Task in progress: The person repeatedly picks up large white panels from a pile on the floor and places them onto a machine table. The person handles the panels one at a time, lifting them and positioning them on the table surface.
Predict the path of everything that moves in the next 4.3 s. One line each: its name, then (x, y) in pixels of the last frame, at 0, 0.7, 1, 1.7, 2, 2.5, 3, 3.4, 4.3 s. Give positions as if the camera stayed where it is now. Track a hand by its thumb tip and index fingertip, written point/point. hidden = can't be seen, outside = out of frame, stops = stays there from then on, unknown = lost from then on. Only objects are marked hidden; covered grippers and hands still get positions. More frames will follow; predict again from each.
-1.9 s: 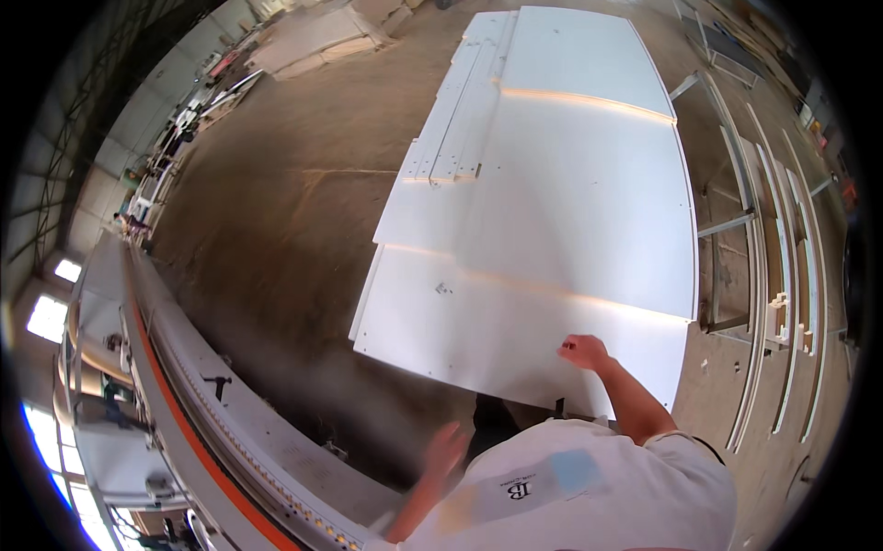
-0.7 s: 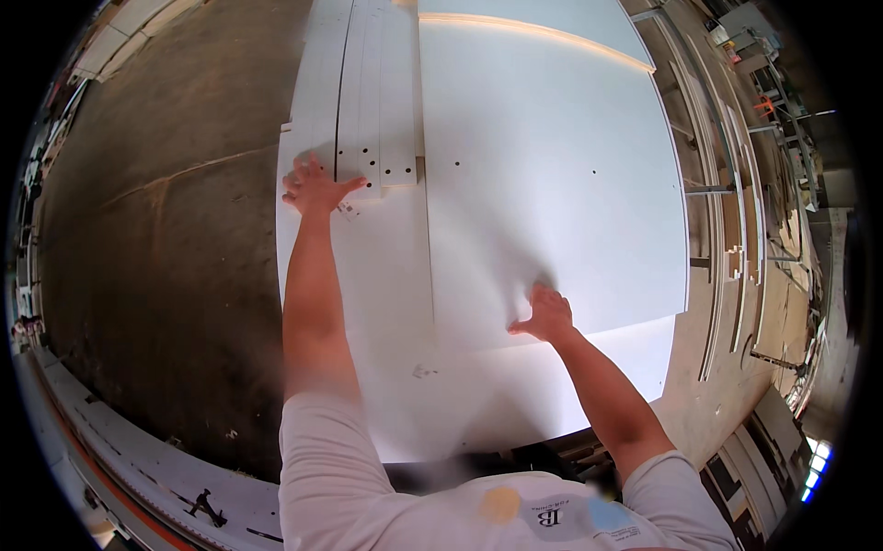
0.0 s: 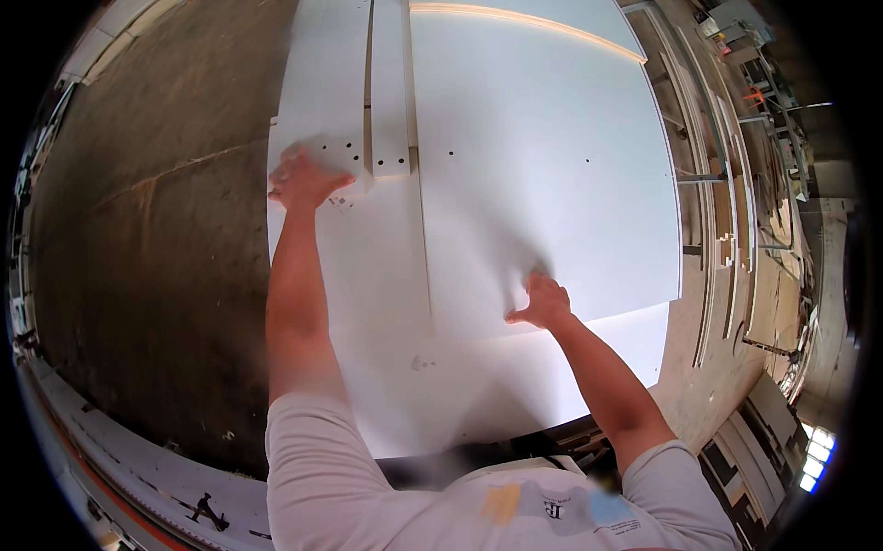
narrow white drilled strips: (309, 50) (296, 73) (289, 180) (292, 284) (287, 300) (318, 254) (382, 300) (503, 360) (648, 393)
narrow white drilled strips: (348, 45) (343, 62) (337, 169) (351, 277) stops
left hand: (352, 182)/(301, 148) (357, 293)/(303, 257) (392, 388)/(338, 362) (365, 423)/(330, 414) (357, 430)/(334, 426) (383, 410)/(349, 402) (426, 448)/(400, 444) (534, 429)/(516, 420) (626, 378)/(628, 358)
right hand: (513, 320)/(533, 290) (512, 318)/(530, 284) (512, 312)/(531, 276) (512, 323)/(527, 297) (542, 381)/(551, 362) (546, 405)/(549, 383) (529, 433)/(528, 412) (548, 459)/(546, 423) (667, 431)/(666, 418)

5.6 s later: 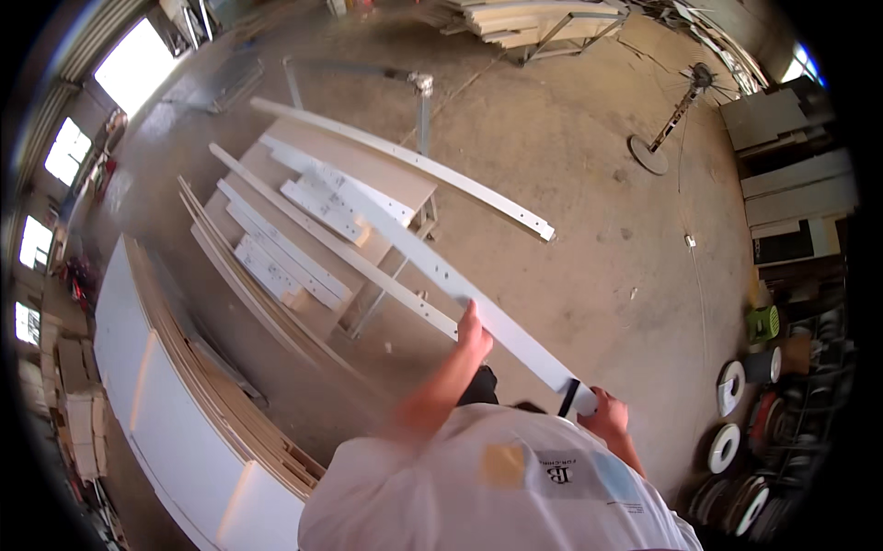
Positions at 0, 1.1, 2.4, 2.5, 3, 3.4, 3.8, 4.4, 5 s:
narrow white drilled strips: (441, 273) (342, 165) (321, 170) stops
left hand: (469, 297)/(482, 293) (429, 324)/(432, 328) (457, 358)/(459, 360) (458, 359)/(460, 360) (497, 454)/(496, 453) (489, 521)/(494, 519) (475, 534)/(481, 531) outside outside
right hand: (583, 413)/(592, 388) (443, 231)/(447, 218) (433, 229)/(433, 232) (444, 239)/(446, 242) (489, 336)/(498, 329) (430, 435)/(432, 432) (387, 469)/(386, 461) (317, 505)/(321, 501) (330, 541)/(335, 534)

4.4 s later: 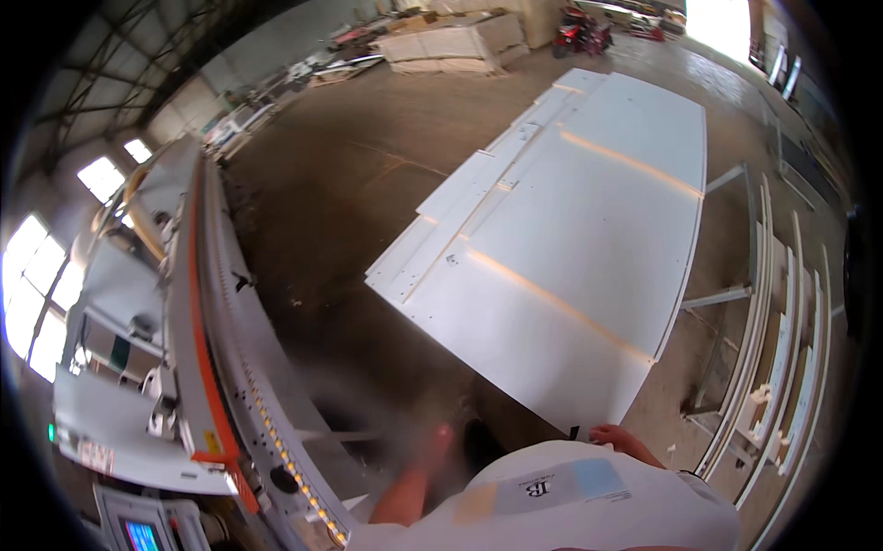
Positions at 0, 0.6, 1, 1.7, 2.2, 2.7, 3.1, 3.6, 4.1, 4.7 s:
narrow white drilled strips: (444, 227) (468, 187) (475, 186) (502, 243) (544, 261) (564, 332) (634, 402) (724, 453) (775, 441) (792, 412)
left hand: (448, 435)/(443, 429) (421, 301)/(400, 281) (413, 292)/(399, 275) (475, 373)/(459, 370) (509, 336)/(517, 345) (558, 318)/(575, 329) (628, 400)/(637, 407) (694, 475)/(693, 483) (736, 477)/(729, 477) (708, 481)/(708, 479)
right hand: (591, 437)/(588, 436) (557, 462)/(560, 462) (546, 448)/(553, 449) (484, 376)/(471, 385) (543, 410)/(553, 411) (549, 498)/(566, 490) outside outside outside (711, 527)/(717, 522)

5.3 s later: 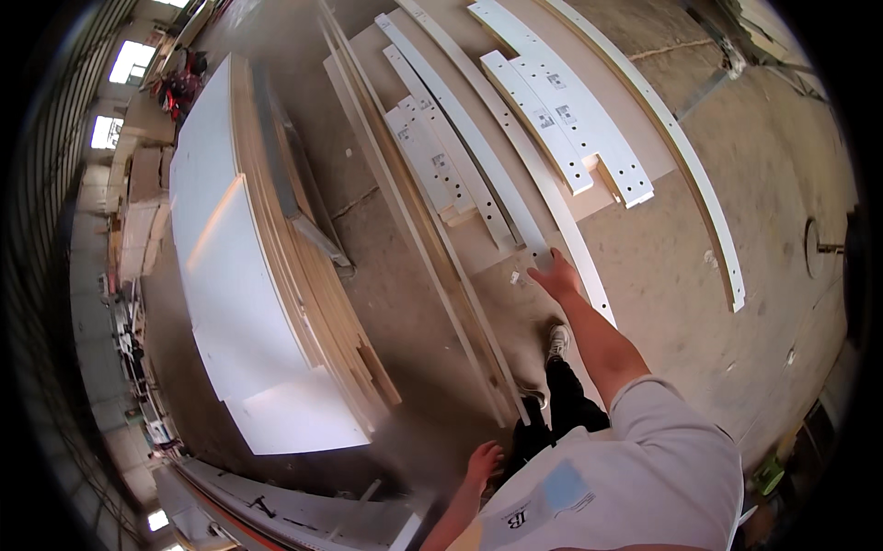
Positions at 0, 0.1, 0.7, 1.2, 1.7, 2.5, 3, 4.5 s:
narrow white drilled strips: (473, 135) (478, 138) (474, 132) (400, 42) stops
left hand: (496, 448)/(496, 443) (507, 444)/(507, 438) (505, 444)/(506, 439) (510, 441)/(511, 435) (483, 451)/(484, 444) (468, 491)/(468, 489) (430, 474)/(430, 472) (316, 334)/(320, 339)
right hand: (535, 272)/(556, 255) (546, 276)/(566, 269) (530, 252)/(535, 264) (542, 273)/(543, 282) (572, 414)/(582, 409) (461, 431)/(469, 420) (395, 433)/(397, 427) (263, 173)/(273, 173)

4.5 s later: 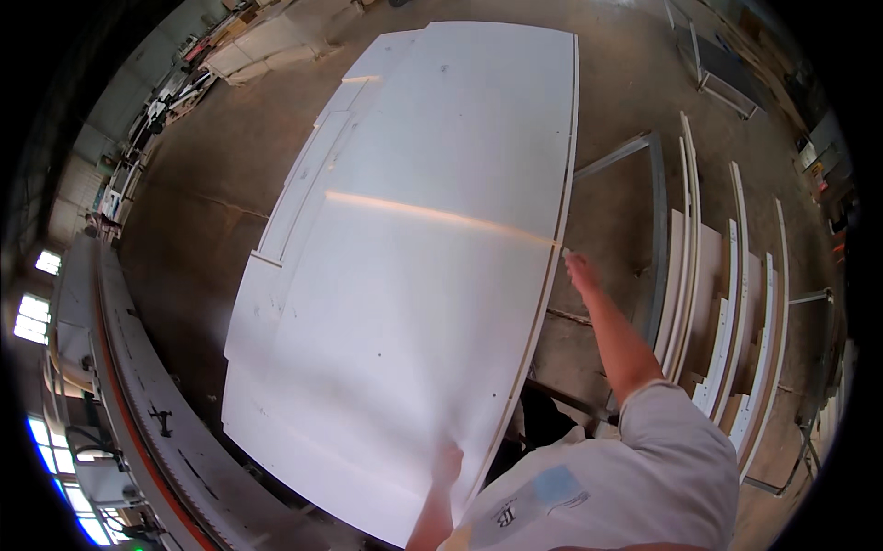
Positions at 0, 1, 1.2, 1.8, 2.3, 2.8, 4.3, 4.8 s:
large white grooved panel: (462, 113) (458, 122) (461, 123) (467, 151) (456, 169) (430, 261) (421, 452) (408, 487)
left hand: (462, 451)/(455, 450) (461, 452)/(457, 455) (453, 420)/(455, 420) (462, 262)/(470, 266) (442, 290)/(447, 298) (420, 412)/(427, 414) outside outside
right hand: (565, 257)/(564, 262) (568, 230)/(567, 240) (569, 235)/(568, 247) (583, 275)/(576, 286) (569, 303)/(565, 312) (549, 425)/(544, 425) outside outside

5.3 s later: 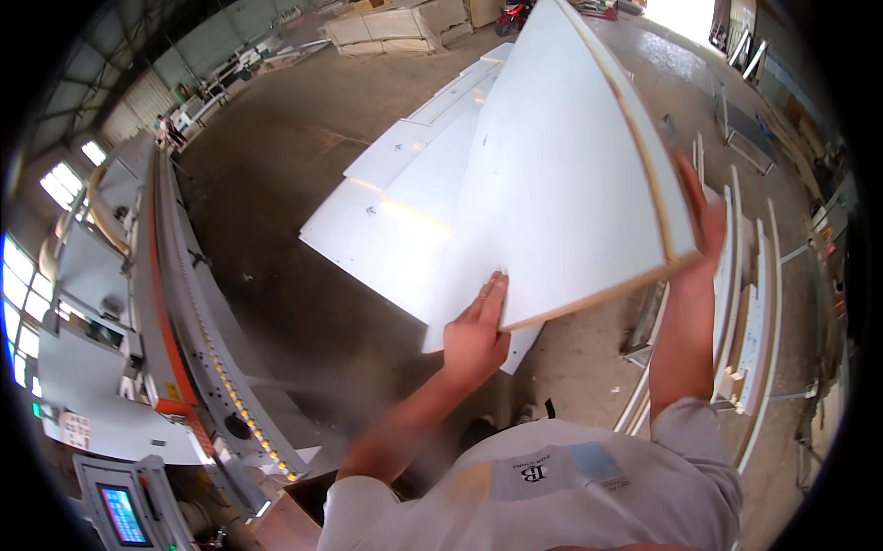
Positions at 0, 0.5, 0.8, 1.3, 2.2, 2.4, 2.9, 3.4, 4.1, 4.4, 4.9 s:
large white grooved panel: (559, 172) (391, 111) (337, 141) (388, 217) (468, 278) (466, 289) (385, 336) (353, 380) (355, 393) (365, 381) (362, 387)
left hand: (495, 325)/(500, 278) (370, 279)/(366, 264) (280, 261)/(279, 247) (313, 353)/(306, 337) (440, 446)/(434, 434) (416, 453)/(412, 441) (386, 458)/(383, 445) (334, 492)/(335, 484) (308, 536)/(299, 533) (372, 535)/(349, 532) (375, 535)/(350, 533)
right hand: (711, 201)/(666, 157) (333, 191)/(332, 140) (439, 274)/(450, 268) (537, 310)/(538, 331) (642, 329)/(648, 341) (642, 370)/(647, 382) (511, 449)/(500, 456) (472, 449)/(473, 450) (476, 442)/(474, 451) (533, 346)/(526, 354) (534, 319)/(526, 328)

